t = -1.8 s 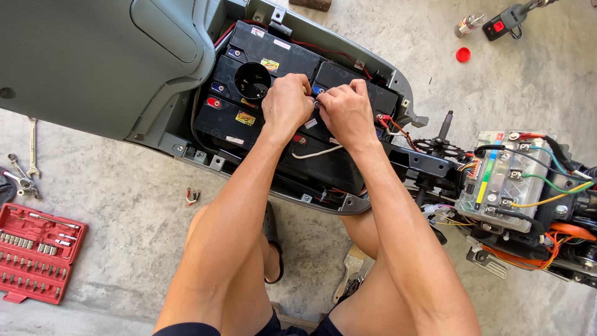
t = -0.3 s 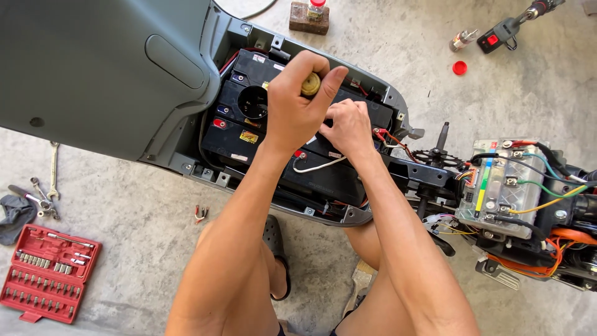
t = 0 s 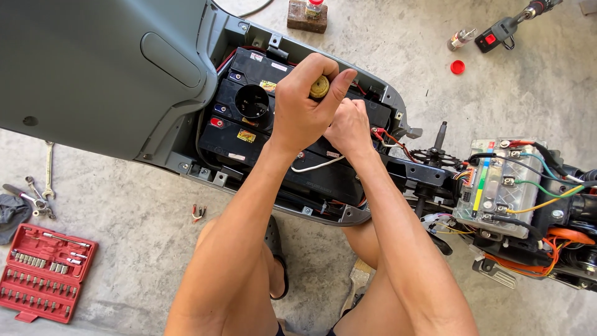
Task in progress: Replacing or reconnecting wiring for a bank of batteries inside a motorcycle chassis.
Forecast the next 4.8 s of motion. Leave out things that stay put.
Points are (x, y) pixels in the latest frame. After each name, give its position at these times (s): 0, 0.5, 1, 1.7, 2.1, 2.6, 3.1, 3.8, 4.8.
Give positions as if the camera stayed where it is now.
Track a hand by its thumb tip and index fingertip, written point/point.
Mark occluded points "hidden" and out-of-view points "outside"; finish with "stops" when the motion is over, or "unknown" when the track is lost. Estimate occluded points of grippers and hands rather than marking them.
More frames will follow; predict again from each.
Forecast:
yellow and black screwdriver: (319, 88) (315, 77) (317, 92) (318, 105) (316, 110) hidden hidden hidden hidden
left hand: (353, 72)/(331, 80) (352, 64)/(325, 71) (334, 107)/(322, 79) (321, 91)/(331, 72) (326, 94)/(327, 75) (321, 120)/(332, 94) (332, 115)/(332, 94) (330, 99)/(330, 90) (335, 110)/(337, 103)
right hand: (317, 119)/(320, 115) (318, 121)/(323, 117) (327, 115)/(329, 111) (308, 127)/(307, 119) (307, 125)/(302, 111) (309, 126)/(310, 114) (306, 130)/(308, 117) (308, 130)/(314, 113) (311, 142)/(310, 130)

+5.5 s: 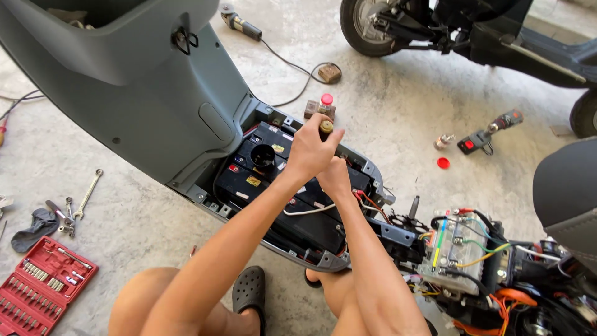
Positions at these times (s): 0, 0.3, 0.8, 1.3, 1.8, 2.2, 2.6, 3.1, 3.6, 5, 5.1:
yellow and black screwdriver: (326, 128) (317, 135) (310, 134) (298, 134) (319, 135) (321, 139) (326, 135) (319, 136) (324, 134) stops
left hand: (341, 135)/(331, 125) (329, 125)/(325, 139) (326, 120)/(321, 132) (315, 119)/(313, 134) (335, 130)/(324, 132) (337, 136)/(329, 135) (343, 125)/(333, 129) (329, 121)/(325, 132) (335, 125)/(329, 133) (337, 119)/(332, 127) (338, 116)/(332, 126)
right hand: (314, 163)/(316, 163) (318, 170)/(316, 167) (318, 172)/(317, 171) (315, 177)/(310, 169) (317, 166)/(316, 165) (317, 166)/(318, 168) (319, 168)/(318, 168) (319, 171)/(321, 173) (321, 168)/(321, 172) stops

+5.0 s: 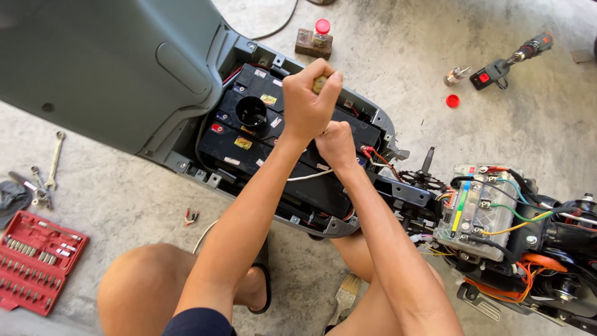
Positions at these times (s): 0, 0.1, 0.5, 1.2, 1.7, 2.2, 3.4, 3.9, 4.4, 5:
yellow and black screwdriver: (320, 85) (323, 84) (272, 99) (257, 118) (248, 115) (260, 117) outside hidden hidden outside
short white jumper wire with red and black ends: (190, 218) (190, 218) (190, 218) (190, 218) (190, 218) (190, 218) (190, 218) (210, 201) (213, 198) outside
left hand: (339, 71)/(331, 81) (340, 67)/(332, 81) (286, 84)/(281, 100) (261, 103)/(260, 115) (253, 98)/(254, 114) (268, 108)/(265, 118) outside (207, 207)/(206, 210) (210, 197)/(205, 204) outside
right hand: (315, 126)/(318, 130) (317, 127)/(317, 129) (280, 144)/(281, 142) (279, 150)/(275, 147) (275, 145)/(276, 148) (278, 145)/(276, 147) outside unknown

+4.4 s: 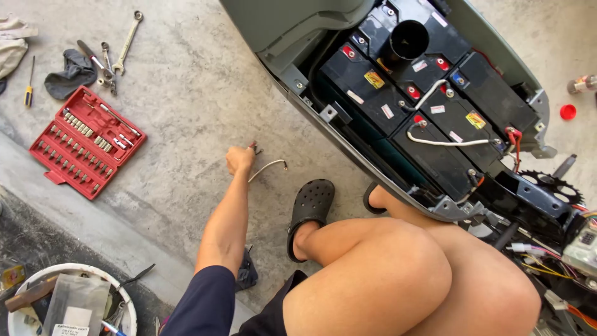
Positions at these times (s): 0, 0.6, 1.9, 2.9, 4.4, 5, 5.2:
yellow and black screwdriver: hidden outside (540, 327) (505, 274) (519, 267) (479, 271) (458, 273)
short white jumper wire with red and black ends: (256, 148) outside (465, 283) (469, 256) (496, 218) (418, 231) (409, 252)
left hand: (251, 147)/(242, 153) outside (416, 329)/(430, 289) (429, 263)/(447, 245) (215, 186)/(428, 176) (406, 230)/(410, 203) (409, 253)/(393, 244)
right hand: outside outside (469, 275)/(447, 271) (432, 245)/(422, 229) (465, 234)/(449, 218) (423, 248)/(415, 230) (409, 250)/(403, 237)

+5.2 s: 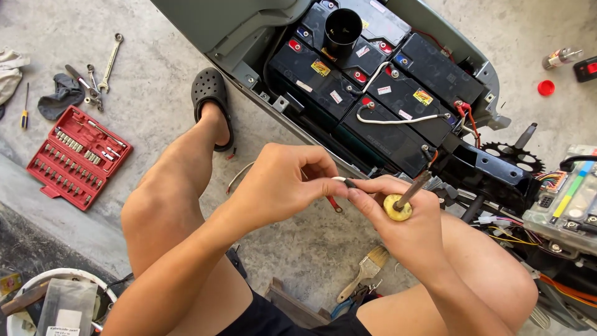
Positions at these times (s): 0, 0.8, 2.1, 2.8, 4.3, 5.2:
yellow and black screwdriver: (397, 207) (408, 225) (403, 199) (344, 180) (341, 139) (324, 145)
short white jumper wire with red and black ends: (337, 181) (344, 201) (344, 168) (303, 173) (293, 122) (278, 133)
left hand: (343, 186)/(335, 184) (347, 193)/(343, 200) (347, 187)/(350, 179) (294, 179)/(297, 174) (317, 40)/(320, 36) (334, 42)/(334, 43)
right hand: (355, 193)/(353, 184) (359, 202)/(359, 189) (359, 187)/(353, 185) (312, 174)/(331, 182) (310, 125)/(303, 131) (294, 133)/(290, 141)

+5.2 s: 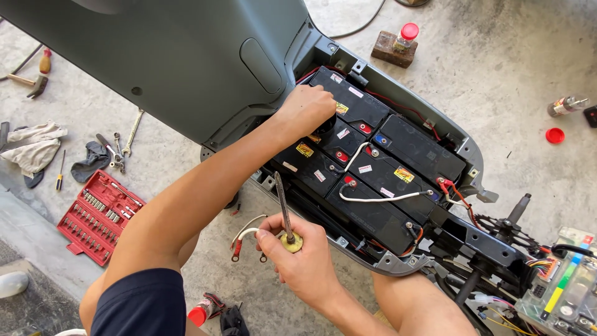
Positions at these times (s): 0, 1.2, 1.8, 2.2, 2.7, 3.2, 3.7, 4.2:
yellow and black screwdriver: (291, 241) (294, 229) (354, 208) (317, 217) (284, 215) (261, 209) (261, 212) (308, 220)
short white jumper wire with red and black ends: (247, 232) (251, 216) (313, 180) (278, 188) (243, 186) (216, 193) (221, 200) (256, 133)
small terminal screw: hidden hidden (281, 188) (259, 202) (226, 208) (216, 217) (207, 226) (258, 155)
left hand: (318, 114)/(319, 114) (320, 121)/(326, 118) (270, 185)/(277, 181) (255, 198)/(262, 192) (214, 196)/(225, 187) (195, 186)/(201, 181) (214, 201)/(216, 208) (250, 136)/(253, 141)
right hand: (261, 234)/(260, 237) (265, 220)/(262, 223) (329, 188)/(320, 189) (292, 199)/(286, 198) (255, 198)/(249, 198) (232, 197)/(229, 198) (231, 205)/(232, 205) (301, 239)/(310, 179)

